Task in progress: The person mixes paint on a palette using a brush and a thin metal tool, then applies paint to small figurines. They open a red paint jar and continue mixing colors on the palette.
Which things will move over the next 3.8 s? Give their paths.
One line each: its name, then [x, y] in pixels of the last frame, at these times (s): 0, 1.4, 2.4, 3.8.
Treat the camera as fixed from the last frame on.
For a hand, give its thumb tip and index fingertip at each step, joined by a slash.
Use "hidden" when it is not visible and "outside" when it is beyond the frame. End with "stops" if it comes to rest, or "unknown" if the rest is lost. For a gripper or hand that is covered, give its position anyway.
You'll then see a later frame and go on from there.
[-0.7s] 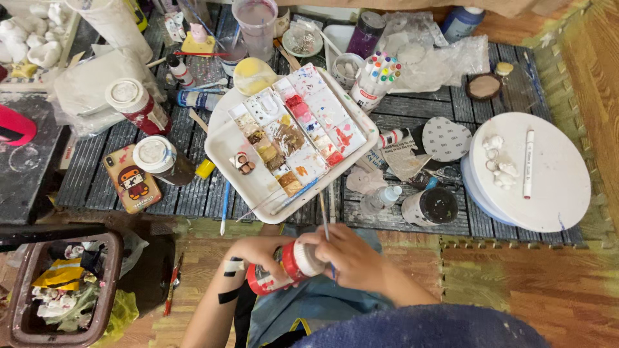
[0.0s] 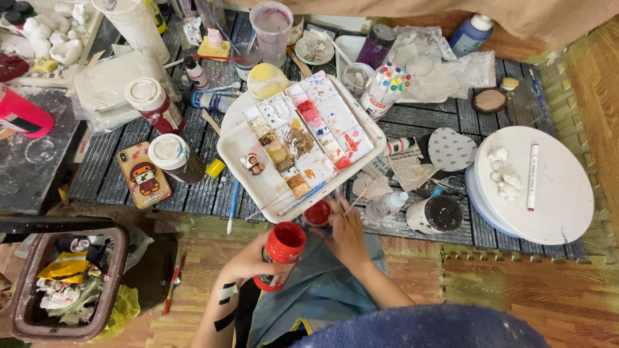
red paint jar: [280, 255] [277, 239] [285, 250] [283, 248]
blue-handled paintbrush: [350, 207] [343, 202] [329, 250] [340, 225]
left hand: [286, 273]/[294, 235] [291, 258]/[285, 222] [294, 268]/[290, 227] [290, 269]/[288, 226]
right hand: [315, 231]/[331, 219] [337, 200]/[334, 199] [318, 253]/[323, 247] [335, 229]/[339, 224]

